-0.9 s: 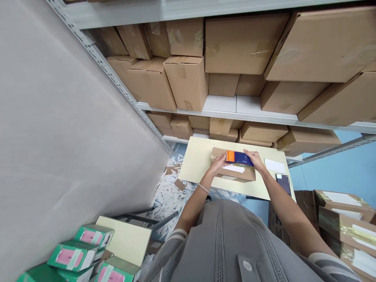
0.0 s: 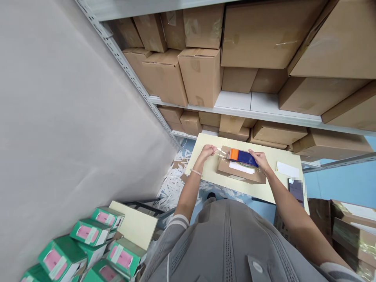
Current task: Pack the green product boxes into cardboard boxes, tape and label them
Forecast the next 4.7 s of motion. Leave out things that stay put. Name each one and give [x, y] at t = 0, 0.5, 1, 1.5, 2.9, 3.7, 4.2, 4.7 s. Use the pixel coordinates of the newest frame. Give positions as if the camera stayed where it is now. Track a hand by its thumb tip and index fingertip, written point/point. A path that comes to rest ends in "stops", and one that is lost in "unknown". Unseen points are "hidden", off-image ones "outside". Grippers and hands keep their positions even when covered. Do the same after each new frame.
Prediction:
blue and orange tape dispenser: [243, 157] [236, 157] [237, 158] [237, 158] [298, 169] [282, 168] [276, 171] [267, 172]
small cardboard box with white labels: [241, 168] [241, 168] [239, 166] [239, 166] [246, 164] [246, 163] [237, 162] [225, 166]
left hand: [219, 151]/[218, 151] [220, 153]/[219, 157] [219, 157]/[213, 158] [218, 155]/[216, 154] [227, 155]/[226, 147] [226, 154]/[222, 146] [219, 167]/[217, 160] [211, 150]/[206, 153]
right hand: [247, 151]/[254, 161] [242, 150]/[246, 160] [242, 150]/[249, 159] [242, 150]/[249, 159] [302, 160]/[305, 168] [282, 159]/[287, 167] [277, 162]/[279, 170] unknown

